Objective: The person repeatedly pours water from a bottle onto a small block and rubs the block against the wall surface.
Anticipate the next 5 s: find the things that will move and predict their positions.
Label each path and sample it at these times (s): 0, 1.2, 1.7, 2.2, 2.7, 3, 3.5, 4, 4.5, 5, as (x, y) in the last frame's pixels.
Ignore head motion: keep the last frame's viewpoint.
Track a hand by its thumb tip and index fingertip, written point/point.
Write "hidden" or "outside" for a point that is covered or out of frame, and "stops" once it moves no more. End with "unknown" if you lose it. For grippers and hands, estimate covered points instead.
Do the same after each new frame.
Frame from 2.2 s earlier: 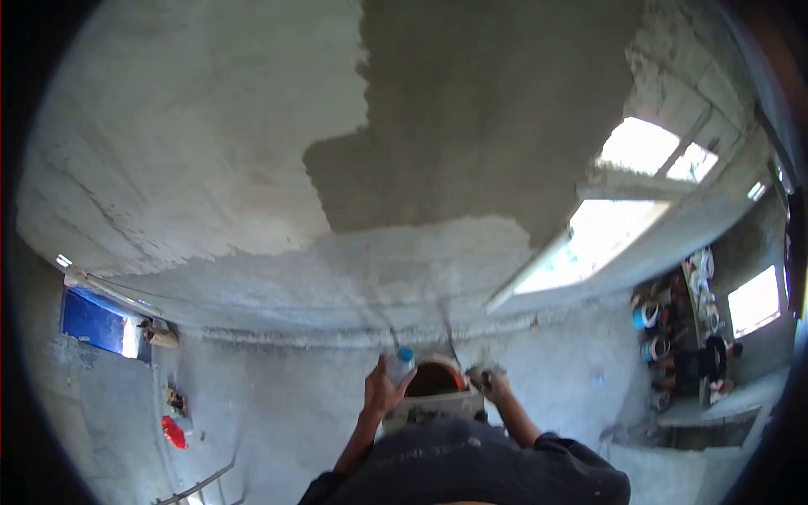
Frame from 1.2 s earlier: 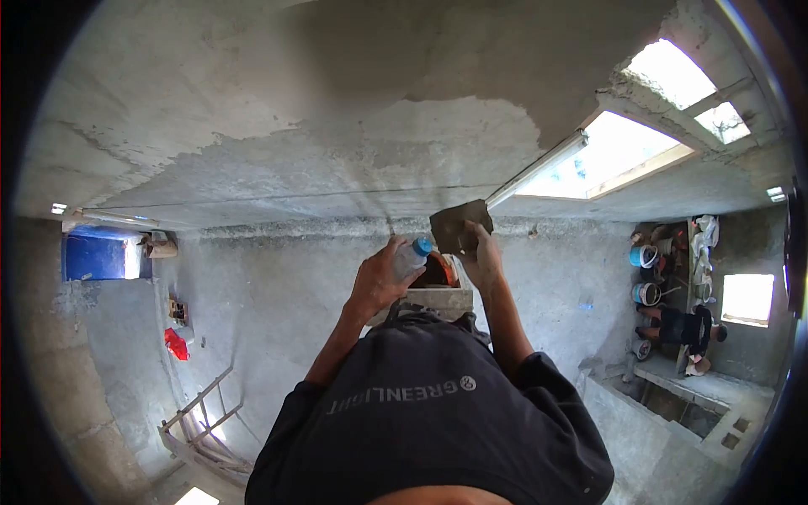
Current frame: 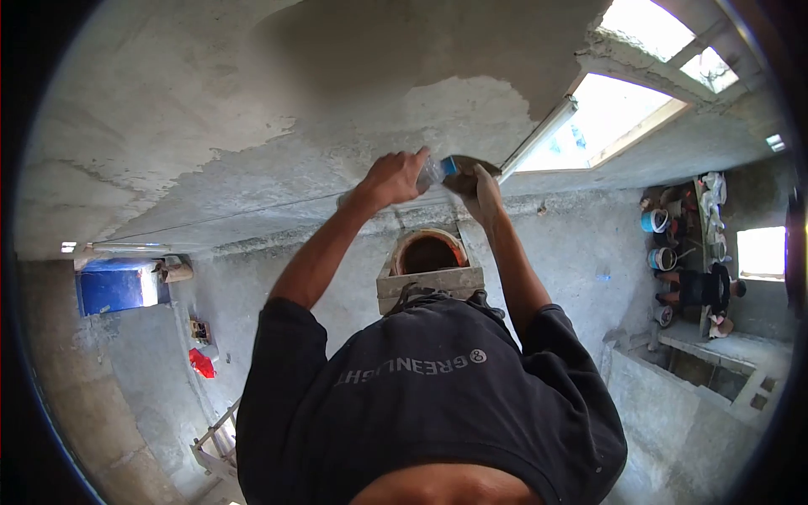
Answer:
clear plastic water bottle with blue cap: (427, 174) (421, 153) (334, 226) (325, 258) (323, 254) (327, 248) (328, 246) (330, 244) stops
small gray-brown sponge block: (470, 173) (535, 255) (516, 112) hidden hidden outside hidden outside hidden hidden
left hand: (423, 188)/(423, 155) (436, 164)/(418, 136) (348, 225)/(325, 216) (338, 253)/(314, 249) (337, 250)/(313, 246) (340, 244)/(316, 238) (341, 242)/(317, 235) (342, 240)/(319, 233) stops
right hand: (473, 165)/(458, 161) (542, 247)/(539, 241) (510, 109)/(510, 99) unknown

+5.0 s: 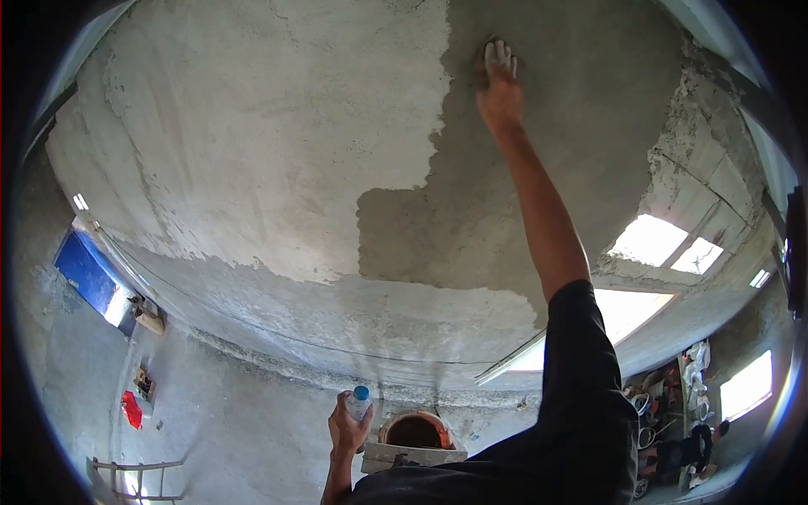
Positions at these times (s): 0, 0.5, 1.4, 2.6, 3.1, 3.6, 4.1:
clear plastic water bottle with blue cap: (359, 408) (364, 411) (364, 412) (420, 411) (448, 389) (456, 376) (455, 355)
small gray-brown sponge block: (492, 66) (491, 85) (494, 91) (451, 414) (470, 386) (478, 378) (493, 361)
left hand: (372, 407)/(351, 394) (377, 410)/(357, 397) (378, 412)/(358, 398) (430, 424)/(417, 398) (442, 401)/(442, 377) (441, 382)/(452, 362) (454, 368)/(454, 343)
right hand: (484, 73)/(489, 44) (484, 97)/(482, 64) (491, 106)/(485, 74) (450, 410)/(444, 405) (473, 382)/(465, 375) (480, 373)/(471, 368) (496, 357)/(491, 351)

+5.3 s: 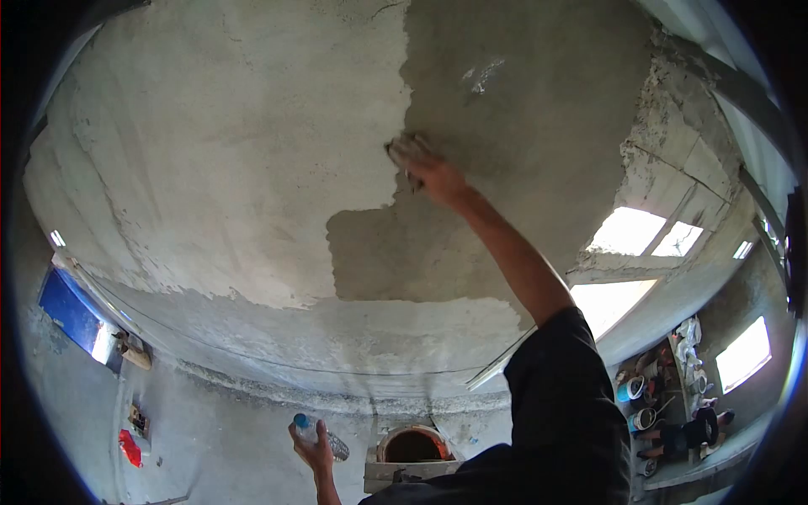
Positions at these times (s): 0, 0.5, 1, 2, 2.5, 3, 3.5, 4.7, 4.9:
clear plastic water bottle with blue cap: (313, 434) (318, 437) (321, 440) (328, 446) (331, 446) (330, 445) (332, 446) (339, 444) (337, 443)
small gray-brown sponge block: (409, 159) (446, 120) (460, 127) (437, 80) (412, 104) (432, 111) (439, 140) (462, 57) (436, 71)
right hand: (430, 163)/(405, 141) (449, 139)/(433, 111) (469, 146)/(450, 126) (444, 104)/(422, 76) (422, 127)/(398, 104) (443, 137)/(420, 112) (452, 159)/(429, 143) (455, 88)/(449, 47) (443, 91)/(424, 59)

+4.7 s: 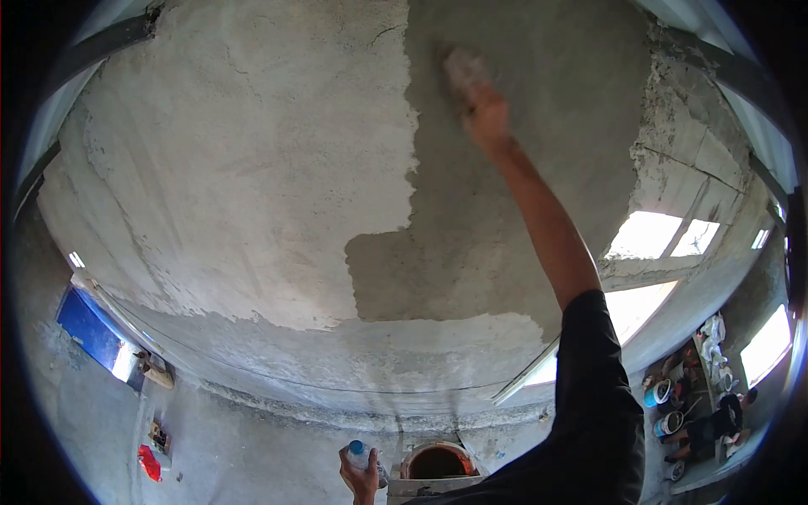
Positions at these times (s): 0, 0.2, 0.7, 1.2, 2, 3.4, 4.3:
small gray-brown sponge block: (463, 76) (440, 92) (461, 81) (462, 82) (433, 114) (468, 147) (505, 388)
left hand: (374, 452)/(353, 449) (371, 452)/(351, 450) (370, 455)/(352, 452) (374, 452)/(356, 447) (390, 456)/(372, 451) (381, 457)/(359, 452) (382, 458)/(361, 453)
right hand: (459, 107)/(449, 67) (448, 111)/(426, 81) (461, 101)/(445, 70) (453, 109)/(446, 74) (440, 143)/(423, 112) (458, 150)/(457, 101) (492, 381)/(495, 378)

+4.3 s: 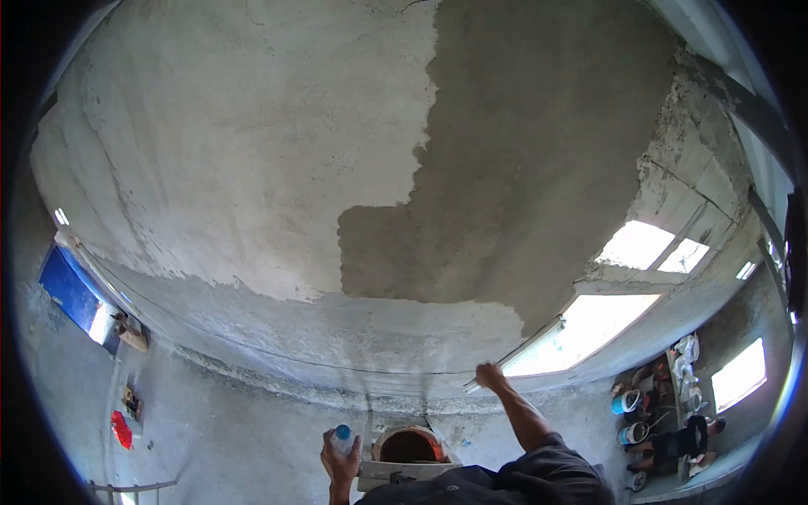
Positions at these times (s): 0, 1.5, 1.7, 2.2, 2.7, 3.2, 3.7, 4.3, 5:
small gray-brown sponge block: (482, 377) (443, 135) (494, 66) (493, 64) (487, 81) (477, 114) (450, 136) (489, 148) (439, 397)
right hand: (470, 369)/(473, 366) (468, 144)/(448, 115) (497, 93)/(487, 62) (503, 96)/(494, 62) (493, 97)/(493, 63) (486, 121)/(482, 87) (474, 150)/(452, 118) (504, 151)/(494, 115) (445, 395)/(441, 389)

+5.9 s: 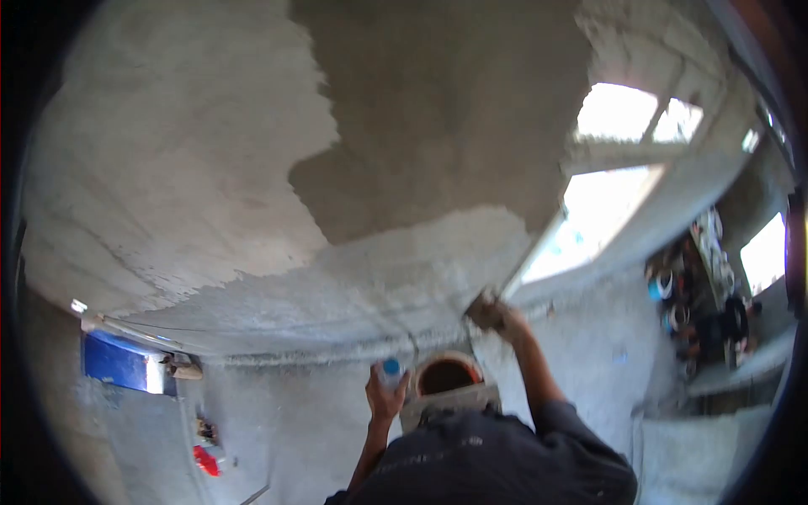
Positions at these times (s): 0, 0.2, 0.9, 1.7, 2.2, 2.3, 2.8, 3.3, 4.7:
clear plastic water bottle with blue cap: (390, 377) (379, 380) (370, 389) (370, 386) (367, 387) (368, 387) (369, 387) (366, 390) (390, 377)
small gray-brown sponge block: (484, 312) (474, 274) (359, 59) outside (372, 11) outside (365, 82) (368, 58) (534, 392)
left hand: (408, 373)/(385, 364) (397, 375)/(375, 368) (382, 380)/(365, 375) (383, 379)/(363, 377) (382, 380)/(361, 378) (383, 380)/(362, 378) (384, 379)/(363, 376) (381, 381)/(360, 380) (402, 375)/(385, 365)
right hand: (492, 300)/(485, 295) (475, 257)/(469, 250) (379, 61)/(354, 37) outside (395, 18)/outside outside (391, 82)/(368, 57) (380, 49)/(383, 41) (526, 391)/(528, 391)

